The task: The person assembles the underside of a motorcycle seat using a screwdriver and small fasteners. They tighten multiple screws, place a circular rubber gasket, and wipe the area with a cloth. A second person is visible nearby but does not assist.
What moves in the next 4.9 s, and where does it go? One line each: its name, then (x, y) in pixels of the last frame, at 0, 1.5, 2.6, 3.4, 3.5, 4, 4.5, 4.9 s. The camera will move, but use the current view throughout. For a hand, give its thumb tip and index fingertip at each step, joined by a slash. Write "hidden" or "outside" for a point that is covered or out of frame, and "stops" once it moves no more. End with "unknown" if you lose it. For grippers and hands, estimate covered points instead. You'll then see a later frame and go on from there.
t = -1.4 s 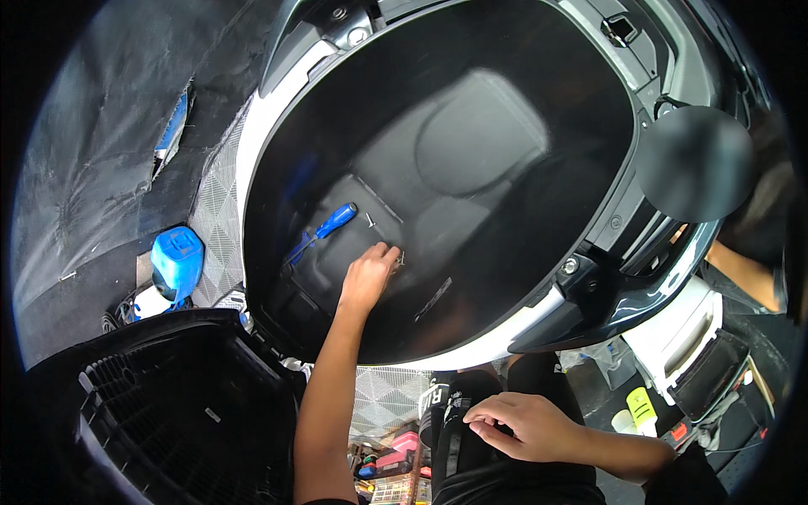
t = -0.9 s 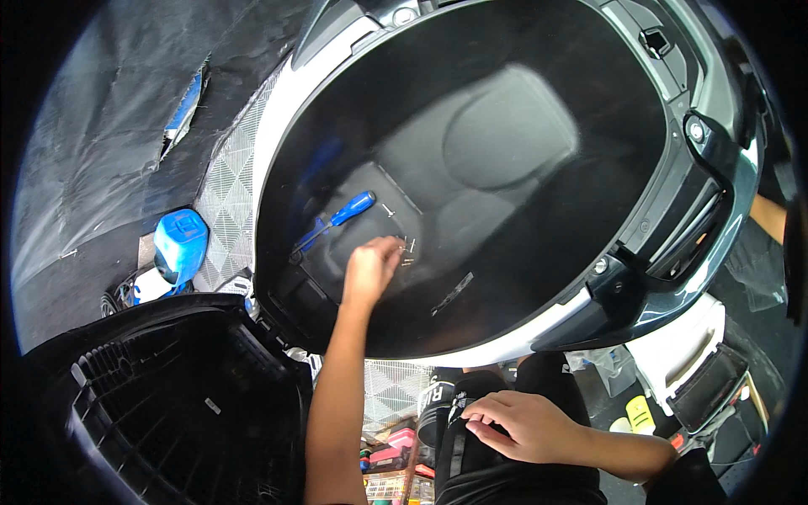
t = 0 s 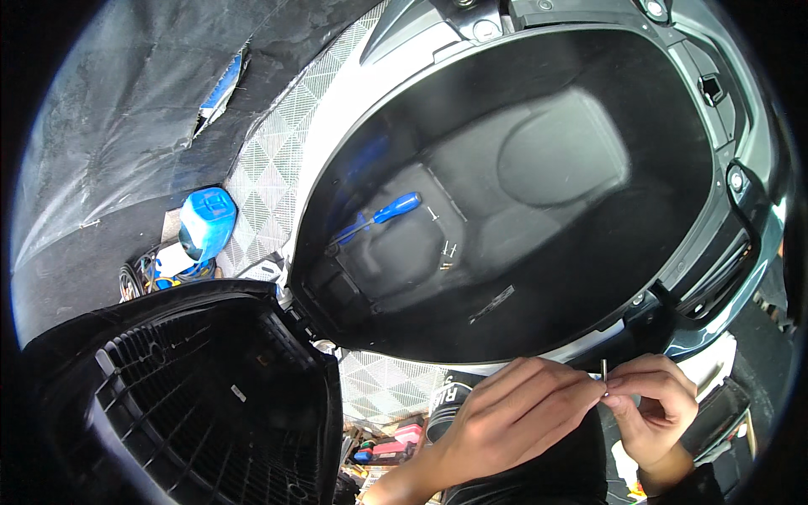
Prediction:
bunch of small silver screws: (605, 377) (592, 330) (517, 457) (531, 400) (519, 391) (572, 320) (567, 311) (551, 296)
left hand: (581, 402)/(592, 381) (571, 347)/(568, 335) (453, 261)/(456, 250) (442, 346)/(435, 341) (455, 348)/(450, 340) (544, 329)/(538, 308) (542, 312)/(534, 302) (520, 306)/(517, 289)
right hand: (600, 394)/(615, 386) (593, 352)/(588, 323) (521, 469)/(508, 454) (528, 407)/(514, 401) (527, 398)/(506, 393) (610, 313)/(562, 295) (611, 308)/(555, 284) (558, 319)/(528, 275)

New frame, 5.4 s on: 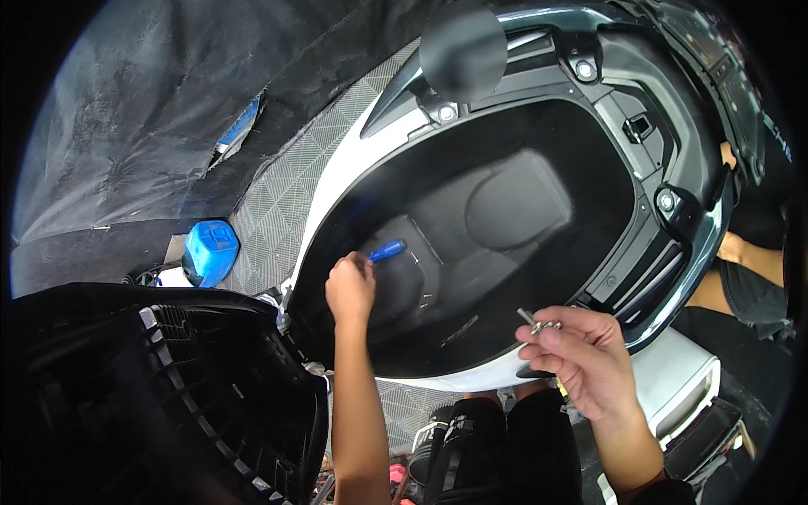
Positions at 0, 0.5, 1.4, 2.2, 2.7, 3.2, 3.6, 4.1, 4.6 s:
bunch of small silver screws: (542, 324) (564, 319) (573, 321) (573, 375) (479, 464) (471, 445) (476, 444) (524, 432) hidden
left hand: (368, 260)/(363, 265) (423, 262)/(417, 255) (555, 336)/(556, 312) (530, 391)/(534, 369) (419, 309)/(420, 296) (428, 308)/(425, 307) (434, 284)/(435, 287) (453, 298)/(458, 303) (627, 476)/(626, 470)
right hand: (547, 336)/(527, 312) (600, 301)/(548, 306) (593, 335)/(576, 309) (558, 383)/(546, 364) (492, 462)/(472, 457) (485, 448)/(468, 440) (490, 445)/(474, 438) (540, 437)/(519, 426) (636, 504)/(617, 497)

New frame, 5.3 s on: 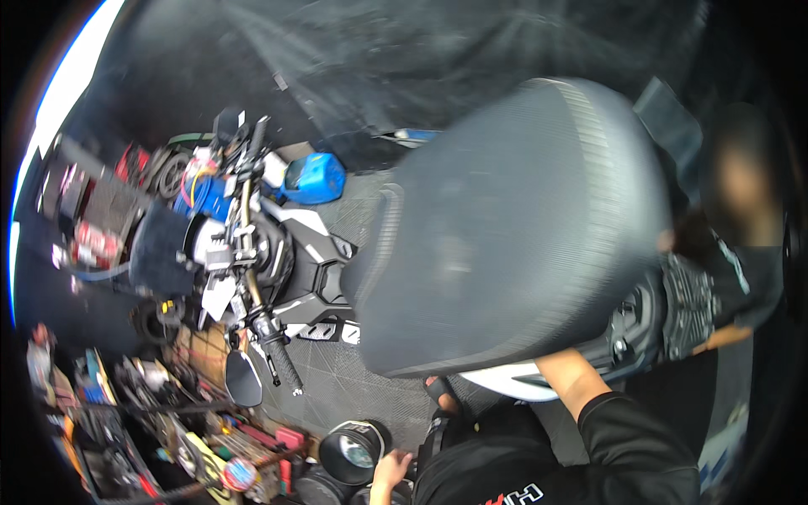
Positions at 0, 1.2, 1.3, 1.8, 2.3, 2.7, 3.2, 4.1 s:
black hinged motorcycle seat: (505, 234) (478, 246) (469, 247) (428, 263) stops
left hand: (411, 455)/(403, 456) (471, 503)/(471, 504) (477, 504)/outside (355, 468)/(362, 472) (340, 471)/(351, 481) (281, 445)/(287, 451) (193, 277)/(197, 276) (215, 234)/(219, 234)
right hand: (487, 314)/(490, 312) (469, 295)/(475, 292) (472, 294)/(478, 291) (457, 379)/(468, 373) (301, 451)/(305, 447) (239, 403)/(244, 401) (180, 316)/(186, 318) (188, 269)/(186, 270)

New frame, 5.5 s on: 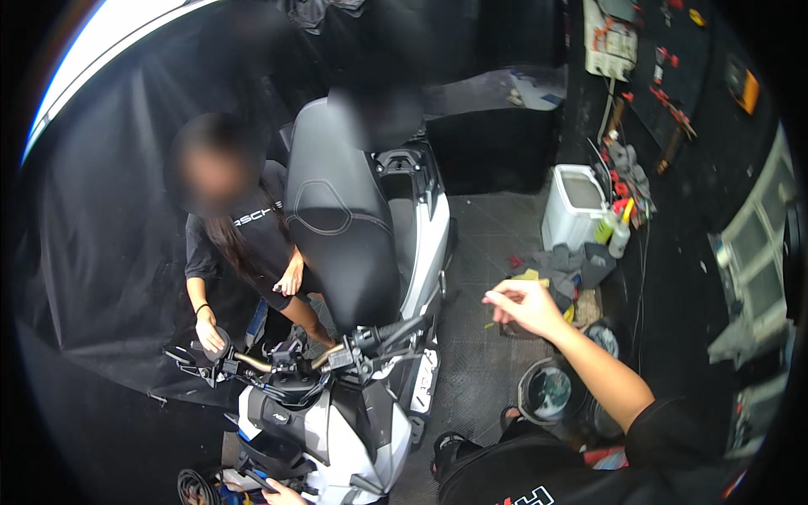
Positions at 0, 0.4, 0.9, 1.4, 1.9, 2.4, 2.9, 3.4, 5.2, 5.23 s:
black hinged motorcycle seat: (338, 215) (338, 215) (338, 215) (338, 215) (338, 215) (338, 215) (318, 315) (332, 394) stops
round black foam pad: (217, 342) (217, 342) (217, 342) (302, 283) (361, 183) (388, 102) (406, 131) (400, 133) (390, 151) (390, 149)
small dark glass bottle: hidden hidden hidden hidden hidden (293, 314) (342, 227) (397, 143) (386, 197) (387, 199)
left hand: (270, 484)/(252, 477) (269, 483)/(276, 497) outside (379, 329)/(373, 330) (330, 306)/(325, 306) (300, 303)/(284, 314) (320, 268)/(308, 278) (406, 143)/(388, 143) (392, 196)/(385, 197) (393, 197)/(386, 198)
right hand: (489, 297)/(487, 303) (391, 265)/(391, 274) (268, 294)/(269, 297) (293, 286)/(301, 285) (386, 206)/(362, 191) (420, 120)/(409, 129) (410, 139)/(403, 146) (407, 141)/(398, 146) (402, 165)/(390, 161) (404, 165)/(391, 161)

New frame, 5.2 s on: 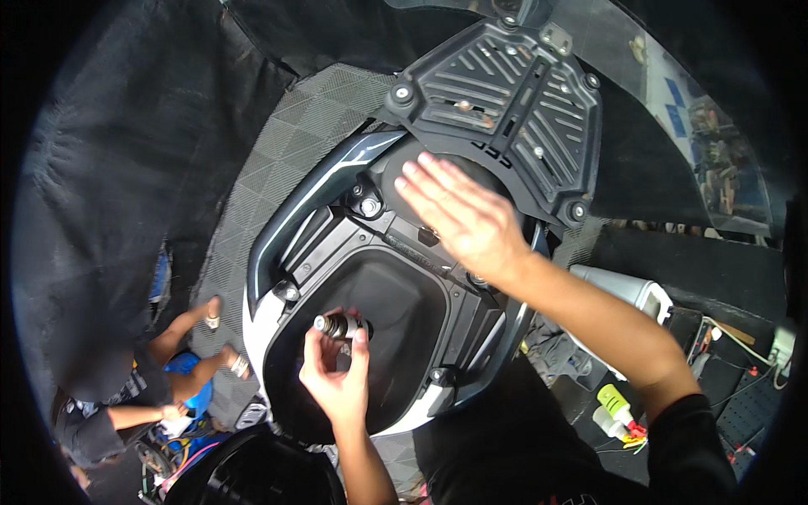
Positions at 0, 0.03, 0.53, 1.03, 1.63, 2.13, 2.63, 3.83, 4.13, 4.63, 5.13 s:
round black foam pad: (423, 183) (429, 174) (411, 175) (451, 176) (453, 159) (505, 209) (426, 195) (355, 235) (328, 256) (329, 217) (317, 227)
small dark glass bottle: (341, 326) (343, 329) (373, 373) (337, 385) (326, 364) (316, 366) (320, 367) (346, 416) (352, 415) (365, 417) (364, 419)
left hand: (359, 331)/(339, 315) (360, 334)/(341, 318) (386, 375)/(366, 358) (354, 386)/(332, 367) (338, 368)/(315, 350) (331, 367)/(305, 347) (335, 368)/(311, 349) (367, 410)/(337, 397) (370, 411)/(340, 396) (384, 413)/(353, 399) (384, 413)/(355, 399)
right hand: (439, 212)/(405, 181) (445, 206)/(411, 175) (442, 212)/(408, 184) (455, 204)/(433, 162) (456, 199)/(442, 149) (489, 237)/(505, 199) (451, 223)/(422, 183) (375, 266)/(342, 248) (343, 280)/(317, 260) (349, 245)/(312, 232) (339, 251)/(305, 242)

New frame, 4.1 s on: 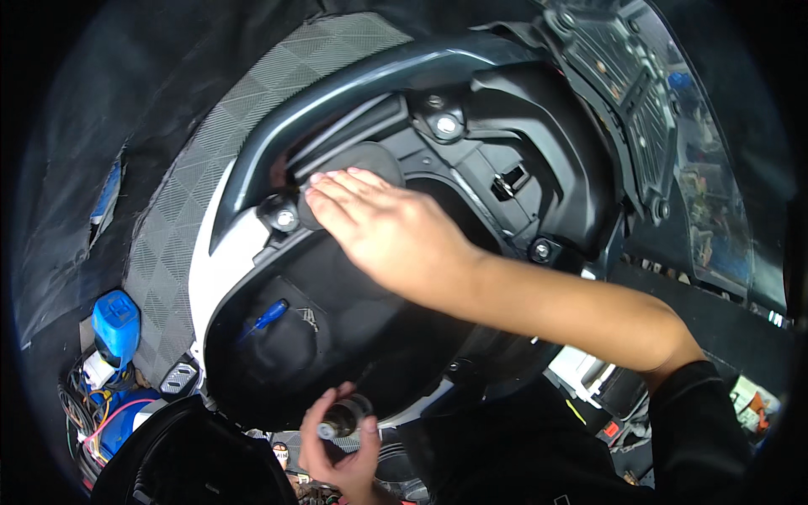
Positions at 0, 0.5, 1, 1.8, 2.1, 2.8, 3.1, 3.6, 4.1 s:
round black foam pad: (353, 181) (381, 122) (359, 132) (339, 153) (384, 164) (499, 215) (509, 211) (428, 171) (372, 170)
small dark glass bottle: (345, 417) (361, 419) (361, 422) (337, 427) (340, 414) (346, 416) (347, 419) (355, 423) (363, 428)
left hand: (369, 411)/(329, 388) (387, 414)/(345, 394) (389, 414)/(349, 394) (363, 418)/(318, 399) (361, 414)/(320, 393) (365, 414)/(327, 392) (368, 418)/(328, 395) (378, 421)/(338, 399) (381, 429)/(341, 409)
right hand: (365, 220)/(338, 181) (393, 170)/(350, 136) (378, 175)/(334, 148) (367, 194)/(312, 169) (415, 205)/(365, 176) (498, 256)/(480, 198) (497, 253)/(491, 200) (443, 215)/(406, 177) (405, 216)/(357, 187)

